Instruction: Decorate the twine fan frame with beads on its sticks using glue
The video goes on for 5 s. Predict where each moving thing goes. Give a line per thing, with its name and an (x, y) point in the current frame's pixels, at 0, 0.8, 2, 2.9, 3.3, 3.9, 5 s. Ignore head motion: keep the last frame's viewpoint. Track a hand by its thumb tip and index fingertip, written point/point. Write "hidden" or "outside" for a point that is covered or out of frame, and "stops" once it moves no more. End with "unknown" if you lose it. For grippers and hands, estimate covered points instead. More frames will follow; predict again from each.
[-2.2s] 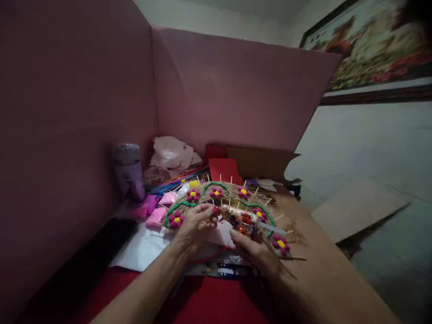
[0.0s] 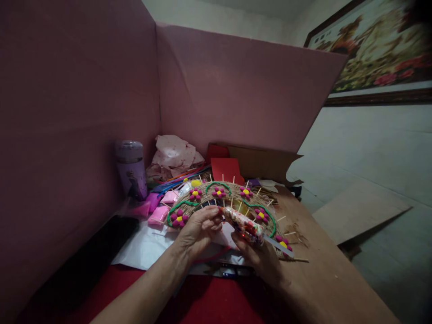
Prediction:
floral-patterned hot glue gun: (247, 228) (247, 230) (249, 233) (253, 222) (254, 222) (255, 221) (254, 232)
right hand: (236, 239)/(232, 232) (235, 236)/(231, 236) (237, 235)/(236, 234) (242, 231)/(244, 255) (243, 231)/(242, 250) (244, 228)/(246, 248) (238, 238)/(239, 242)

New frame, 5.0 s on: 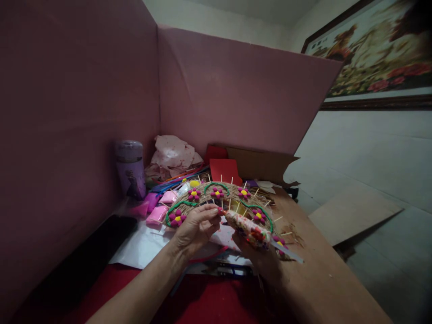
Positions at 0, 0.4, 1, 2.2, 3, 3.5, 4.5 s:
floral-patterned hot glue gun: (251, 231) (248, 234) hidden (251, 224) (251, 223) stops
right hand: (236, 237)/(236, 241) (235, 238)/(230, 231) unknown

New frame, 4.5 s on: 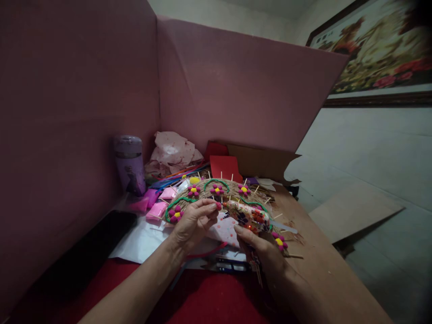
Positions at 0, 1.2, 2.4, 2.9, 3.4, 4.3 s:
floral-patterned hot glue gun: (251, 217) (250, 218) (274, 204) (312, 228) (295, 226) (296, 226)
small magenta bead: (219, 206) (219, 206) (221, 209) (223, 210) (222, 209) (196, 159)
left hand: (217, 206)/(216, 203) (217, 207)/(216, 203) (220, 210)/(219, 205) (222, 210)/(220, 206) (222, 210)/(219, 206) (200, 158)/(198, 157)
right hand: (236, 225)/(248, 248) (235, 227)/(243, 243) (259, 211)/(259, 228) (311, 235)/(305, 224) (300, 225)/(298, 215) (202, 256)/(198, 252)

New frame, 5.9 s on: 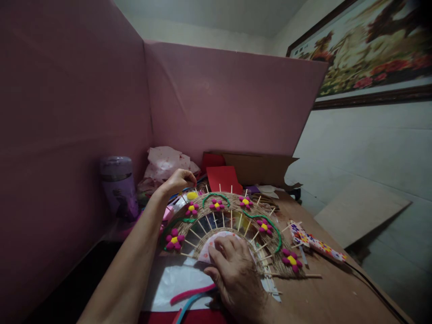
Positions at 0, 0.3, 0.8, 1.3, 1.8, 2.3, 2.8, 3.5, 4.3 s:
right hand: (208, 266)/(207, 251) (207, 267)/(206, 251) (207, 268)/(206, 250) (207, 268)/(206, 251) (208, 265)/(207, 249) (212, 258)/(209, 248) stops

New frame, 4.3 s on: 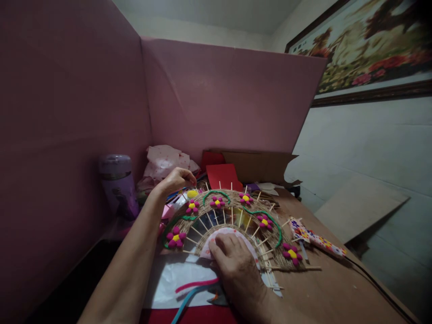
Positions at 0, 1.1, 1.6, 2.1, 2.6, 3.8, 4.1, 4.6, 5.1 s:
left hand: (192, 184)/(195, 183) (188, 184)/(195, 184) (189, 184)/(194, 184) (187, 184)/(192, 183) (188, 184)/(194, 184) (185, 184)/(195, 184) (185, 181)/(192, 179) (198, 173)/(197, 173) (216, 190)/(218, 192)
right hand: (214, 252)/(210, 245) (213, 252)/(210, 244) (214, 252)/(210, 244) (213, 253)/(210, 244) (213, 253)/(210, 245) (214, 253)/(210, 245) (211, 258)/(210, 244) (217, 256)/(210, 248) (215, 256)/(213, 256)

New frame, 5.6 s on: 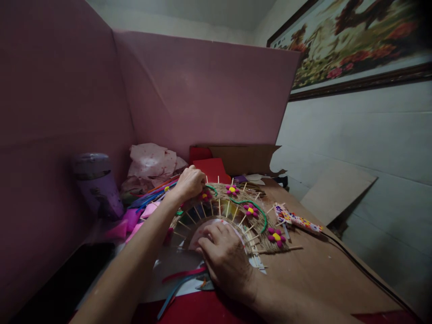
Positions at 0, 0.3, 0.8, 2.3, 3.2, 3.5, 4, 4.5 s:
left hand: (203, 184)/(203, 186) (203, 184)/(203, 187) (203, 185)/(204, 188) (191, 184)/(198, 185) (192, 183)/(198, 186) (193, 183)/(198, 186) (197, 184)/(198, 187) (197, 184)/(197, 186)

